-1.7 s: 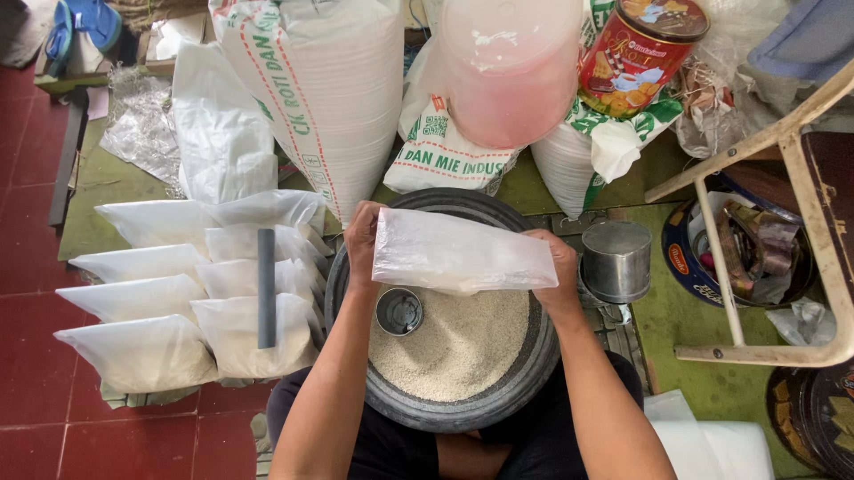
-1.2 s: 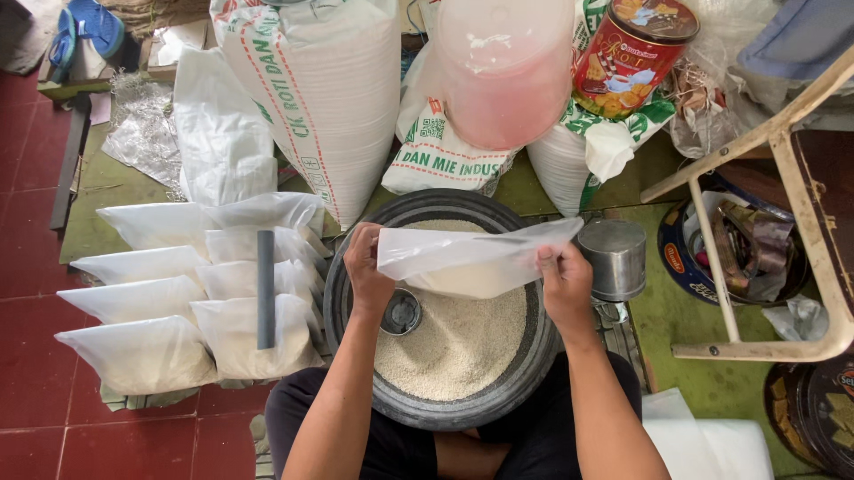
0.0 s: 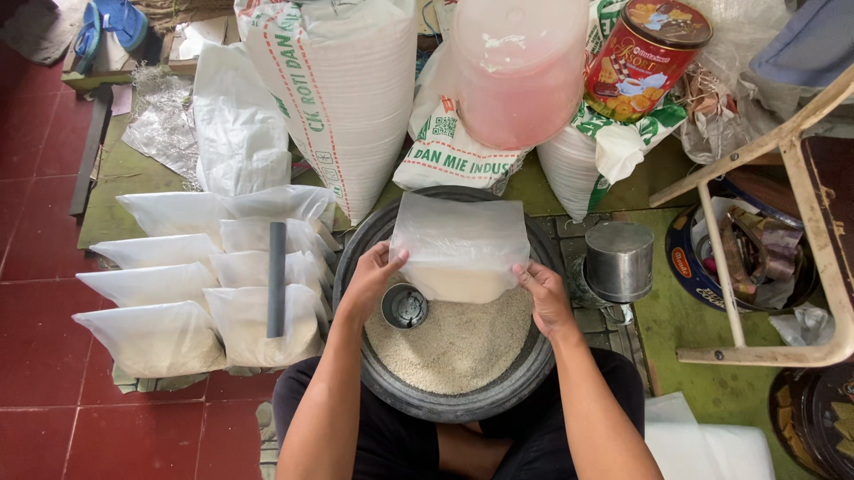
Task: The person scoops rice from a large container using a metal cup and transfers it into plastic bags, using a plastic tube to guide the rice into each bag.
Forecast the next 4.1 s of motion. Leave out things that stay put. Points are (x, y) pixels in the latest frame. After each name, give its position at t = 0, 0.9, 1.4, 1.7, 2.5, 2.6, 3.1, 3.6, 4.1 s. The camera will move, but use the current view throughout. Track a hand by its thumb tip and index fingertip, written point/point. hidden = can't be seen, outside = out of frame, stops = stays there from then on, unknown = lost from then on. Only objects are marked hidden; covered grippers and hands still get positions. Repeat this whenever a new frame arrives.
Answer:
clear plastic bag of rice: (460, 251) (460, 253) (458, 274) (448, 266) (432, 280) (444, 271) (439, 265) (391, 269) (137, 390)
left hand: (408, 254)/(405, 247) (418, 279)/(380, 227) (404, 265)/(403, 267) (368, 238)/(364, 240) (341, 252)/(336, 256) (357, 254)/(351, 256) (369, 222)/(369, 214) (285, 221)/(286, 221) (43, 364)/(29, 374)
right hand: (518, 267)/(513, 269) (513, 276)/(559, 238) (508, 278)/(521, 279) (507, 249)/(516, 258) (470, 226)/(474, 237) (485, 223)/(492, 236) (543, 241)/(540, 246) (508, 221)/(507, 231) (192, 350)/(198, 359)

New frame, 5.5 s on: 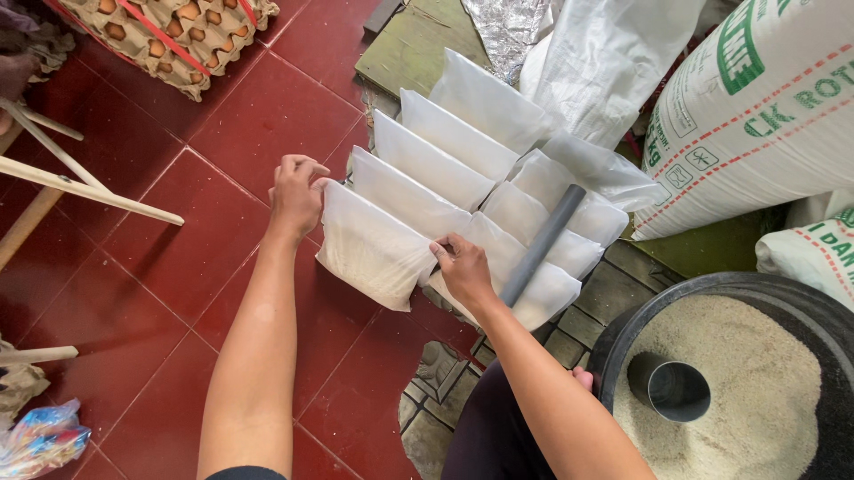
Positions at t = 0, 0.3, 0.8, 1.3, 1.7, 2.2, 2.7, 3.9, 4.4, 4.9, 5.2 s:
small metal measuring cup: (671, 388) (671, 388) (671, 388) (677, 399) (674, 393) (672, 399) (675, 404) (667, 406) (670, 404) (676, 409) (677, 412)
large metal measuring cup: outside outside outside outside outside outside (760, 361) (768, 357) stops
green and white enamel mug: hidden hidden hidden hidden hidden outside outside outside outside (794, 477) outside
left hand: (326, 180)/(325, 176) (268, 209)/(258, 194) (420, 261)/(417, 251) (672, 440)/(722, 389) (672, 428)/(716, 383) (666, 436)/(709, 386) (662, 438)/(702, 389) (660, 442)/(707, 397) (655, 439)/(700, 389) (663, 442)/(702, 393) (664, 445)/(704, 396)
right hand: (431, 245)/(434, 248) (516, 274)/(522, 252) (736, 442)/(761, 426) (756, 479)/(787, 462) outside outside (830, 398)/(809, 409) outside outside outside/(843, 464) outside

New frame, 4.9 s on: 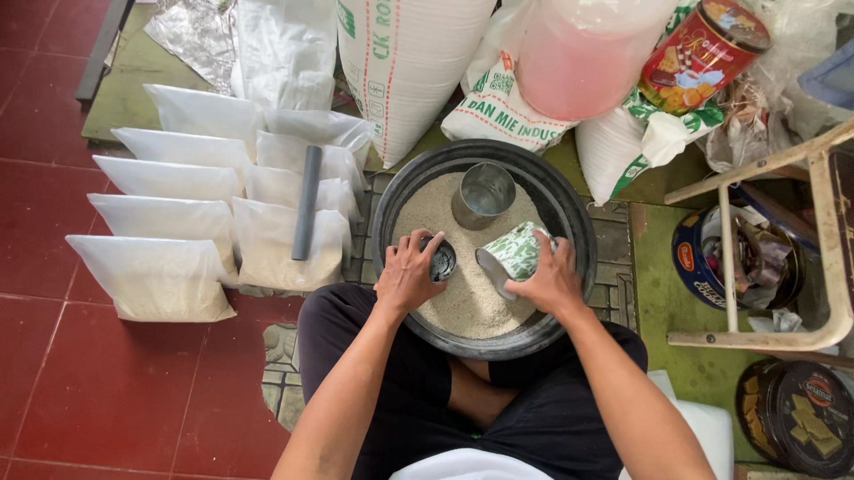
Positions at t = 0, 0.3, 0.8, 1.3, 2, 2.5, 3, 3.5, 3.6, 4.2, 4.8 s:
small metal measuring cup: (440, 259) (441, 260) (439, 259) (436, 260) (498, 285) (478, 312) (464, 269) (459, 260) (448, 254) (439, 262) (441, 264)
green and white enamel mug: (514, 256) (536, 226) (511, 274) (502, 281) (546, 245) (542, 244) (544, 242) (526, 253) (513, 260) (498, 271) (508, 243)
left hand: (441, 285)/(441, 236) (442, 286)/(442, 237) (440, 287)/(441, 237) (439, 286)/(435, 235) (495, 310)/(499, 264) (464, 338)/(482, 291) (454, 294)/(465, 250) (453, 283)/(461, 241) (440, 279)/(451, 236) (428, 290)/(429, 238) (436, 294)/(436, 239)
right hand: (500, 282)/(536, 232) (526, 260)/(551, 205) (511, 306)/(511, 254) (530, 283)/(539, 286) (562, 269)/(556, 285) (558, 267)/(552, 285) (560, 266)/(554, 286) (547, 272)/(552, 290) (534, 273)/(545, 297) (508, 287)/(520, 304) (498, 280)/(530, 295)

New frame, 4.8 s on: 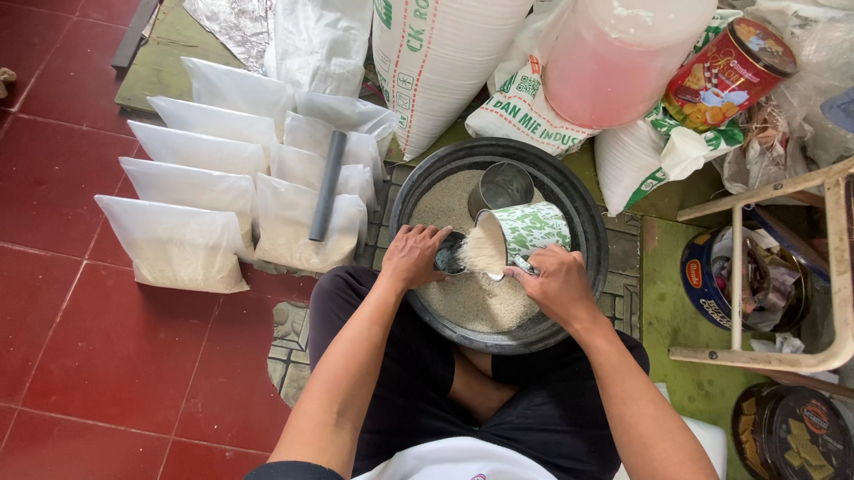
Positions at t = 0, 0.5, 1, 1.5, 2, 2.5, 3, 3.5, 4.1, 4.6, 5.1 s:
green and white enamel mug: (522, 236) (524, 219) (524, 214) (521, 210) (529, 197) (606, 186) (659, 251) (633, 258) stops
gray plastic tube: (327, 185) (327, 185) (327, 185) (327, 185) (327, 185) (327, 185) (327, 185) (327, 185) (325, 171) (349, 162) (473, 280)
left hand: (445, 282)/(450, 228) (444, 282)/(450, 231) (445, 282)/(449, 230) (443, 280)/(446, 232) (444, 281)/(449, 225) (441, 291)/(454, 223) (458, 281)/(457, 225) (467, 279)/(457, 222) (322, 210)/(301, 199) (335, 199)/(315, 192) (443, 283)/(436, 253)
right hand: (508, 271)/(539, 288) (502, 263)/(527, 275) (505, 262)/(526, 270) (505, 260)/(524, 268) (523, 248)/(541, 263) (614, 220)/(597, 235) (658, 269)/(644, 276) (641, 274)/(660, 283) (523, 286)/(539, 273) (523, 281)/(542, 273) (500, 309)/(511, 284)

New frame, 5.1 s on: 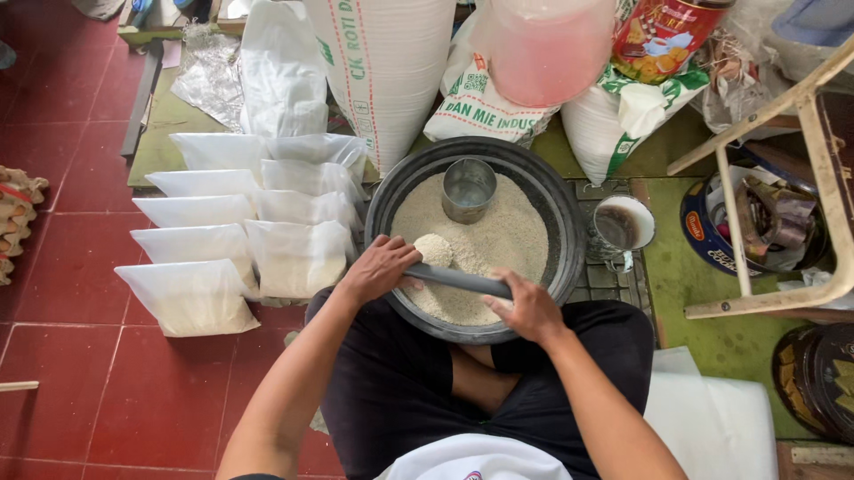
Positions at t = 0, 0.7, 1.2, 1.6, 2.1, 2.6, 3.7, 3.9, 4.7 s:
small metal measuring cup: (432, 252) (432, 252) (432, 252) (432, 252) (432, 252) (432, 252) (431, 254) (428, 254) (521, 202)
gray plastic tube: (454, 279) (451, 281) (455, 271) (452, 279) (460, 263) (311, 191) (312, 204) stops
left hand: (425, 287)/(414, 260) (422, 288)/(401, 262) (424, 271)/(406, 247) (415, 282)/(397, 253) (429, 260)/(422, 227) (305, 236)/(291, 240) (406, 230)/(409, 220) (406, 229)/(410, 225) (411, 237)/(411, 235)
right hand: (483, 301)/(491, 275) (481, 299)/(485, 287) (483, 293)/(487, 278) (481, 300)/(482, 281) (487, 292)/(491, 272) (486, 293)/(496, 276) (424, 284)/(444, 230) (413, 278)/(436, 231) (506, 227)/(539, 176)

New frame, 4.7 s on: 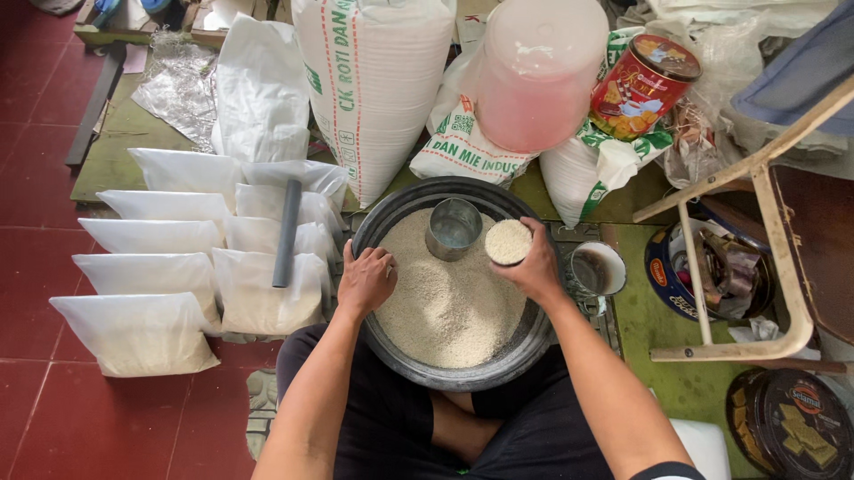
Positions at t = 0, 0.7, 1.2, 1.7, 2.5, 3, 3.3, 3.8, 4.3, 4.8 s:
small metal measuring cup: (508, 244) (488, 216) (489, 209) (499, 202) (504, 189) (509, 183) (514, 214) (409, 278) (411, 275) (416, 280)
left hand: (394, 272)/(393, 270) (396, 273)/(393, 270) (397, 273)/(393, 270) (398, 272)/(394, 269) (397, 272)/(393, 269) (397, 271)/(393, 269) (396, 269)/(394, 266) (391, 246)/(393, 243) (411, 266)/(398, 254) (409, 310)/(415, 255)
right hand: (492, 268)/(526, 220) (497, 239)/(496, 192) (503, 232)/(489, 187) (503, 223)/(483, 188) (494, 206)/(474, 189) (489, 201)/(467, 183) (497, 246)/(527, 191) (403, 303)/(409, 252) (528, 283)/(524, 287) (594, 280)/(591, 292)

